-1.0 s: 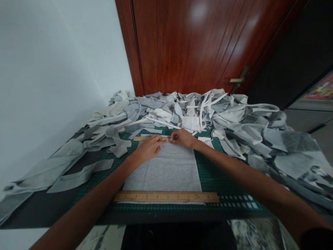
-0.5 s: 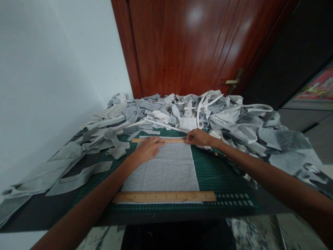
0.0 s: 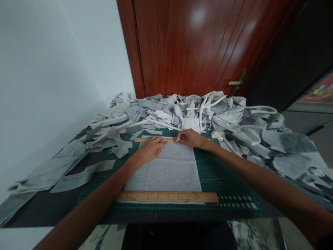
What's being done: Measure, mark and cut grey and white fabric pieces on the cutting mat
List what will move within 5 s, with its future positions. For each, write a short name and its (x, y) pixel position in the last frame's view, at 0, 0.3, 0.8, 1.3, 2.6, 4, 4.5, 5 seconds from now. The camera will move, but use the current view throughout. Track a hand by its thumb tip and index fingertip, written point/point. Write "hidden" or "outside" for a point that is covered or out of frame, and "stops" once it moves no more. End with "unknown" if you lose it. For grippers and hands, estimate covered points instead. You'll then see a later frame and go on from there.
pink tailor's chalk: (178, 141) (173, 141) (191, 142) (170, 140) (176, 142) (170, 142) (142, 142) (139, 142)
left hand: (158, 147)/(168, 145) (159, 147)/(168, 145) (158, 148)/(168, 145) (156, 143)/(160, 140) (151, 141)/(157, 139) (145, 141)/(149, 139) (140, 144)/(147, 139) (139, 145)/(147, 137)
right hand: (178, 141)/(178, 142) (174, 142)/(173, 143) (191, 143)/(190, 143) (171, 140)/(170, 141) (177, 142)/(176, 142) (172, 141)/(171, 143) (144, 142)/(143, 142) (140, 142)/(139, 143)

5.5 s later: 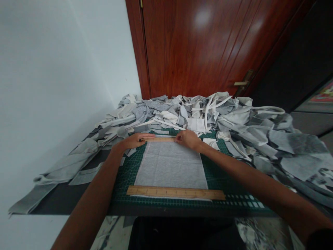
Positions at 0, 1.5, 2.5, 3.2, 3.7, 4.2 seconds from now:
grey fabric piece: (172, 165) (172, 165) (170, 162) (167, 167) stops
wide wooden ruler: (175, 192) (175, 192) (175, 194) (163, 204) stops
pink tailor's chalk: (176, 140) hidden (207, 133) stops
left hand: (145, 142)/(154, 137) (156, 133)/(159, 134) (158, 191)/(163, 188) (171, 177)/(180, 180) (192, 165)/(200, 164) (191, 167)/(201, 161)
right hand: (178, 140)/(176, 142) (191, 135)/(190, 135) (193, 193)/(188, 193) (244, 166)/(236, 161) (249, 166)/(239, 160) unknown

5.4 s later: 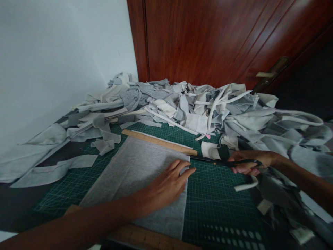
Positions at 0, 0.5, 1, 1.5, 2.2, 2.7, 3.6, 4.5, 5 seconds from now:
black scissors: (224, 163) (220, 163) (216, 162) (212, 160) (207, 161) (207, 161) (196, 160) (196, 161) (202, 162)
left hand: (183, 181)/(197, 170) (186, 181)/(196, 171) (185, 181)/(196, 172) (184, 180)/(197, 169) (186, 181)/(197, 171) (185, 182)/(197, 171) (185, 183)/(197, 174) (186, 186)/(199, 175) (161, 143)/(168, 141)

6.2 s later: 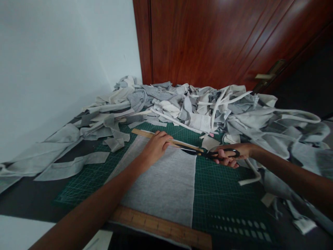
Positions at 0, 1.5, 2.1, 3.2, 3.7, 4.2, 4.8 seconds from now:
black scissors: (207, 153) (203, 154) (203, 156) (196, 151) (195, 150) (195, 151) (189, 148)
left hand: (169, 142)/(173, 140) (165, 141)/(170, 139) (164, 140)/(169, 139) (194, 182)/(193, 179) stops
right hand: (217, 154)/(217, 163) (212, 157)/(213, 162) (213, 157)/(213, 164) (202, 154)/(207, 159) (202, 156)/(207, 157) (201, 155)/(206, 156) (195, 150)/(200, 154)

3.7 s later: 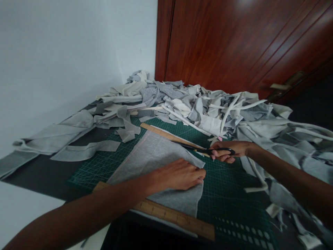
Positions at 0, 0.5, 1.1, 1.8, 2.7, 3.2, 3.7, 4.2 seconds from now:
black scissors: (204, 151) (204, 151) (198, 147) (197, 148) (195, 147) (191, 146) (191, 147) (185, 145)
left hand: (201, 181)/(199, 179) (201, 182)/(199, 181) (201, 183)/(199, 180) (201, 186)/(198, 183) (201, 186)/(198, 182) (201, 186)/(198, 183) (203, 187)/(201, 185) (201, 190)/(200, 187)
right hand: (211, 156)/(215, 159) (211, 156)/(214, 158) (205, 150)/(209, 155) (203, 149)/(207, 156) (201, 155)/(208, 152) (199, 148)/(202, 155) (198, 148)/(201, 155) (191, 146)/(196, 152)

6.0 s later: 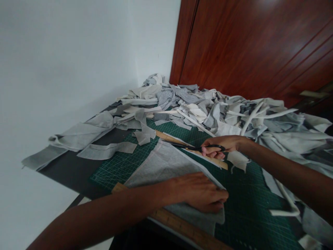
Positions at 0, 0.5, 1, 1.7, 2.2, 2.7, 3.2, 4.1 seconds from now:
narrow wooden ruler: (188, 148) (188, 148) (188, 148) (188, 148) (188, 148) (188, 148) (188, 148) (196, 149)
black scissors: (196, 148) (198, 147) (195, 146) (193, 146) (193, 145) (193, 146) (188, 145) (236, 143)
left hand: (221, 206)/(218, 203) (220, 205)/(217, 204) (221, 207)/(217, 203) (220, 206)/(218, 204) (222, 209)/(218, 205) (222, 208)/(218, 204) (221, 207)/(218, 204) (193, 149)/(196, 148)
right hand: (202, 156)/(207, 156) (205, 151)/(209, 156) (201, 150)/(206, 155) (198, 153)/(206, 152) (198, 158)/(207, 150) (196, 161)/(206, 154) (190, 160)/(199, 152) (247, 155)/(240, 150)

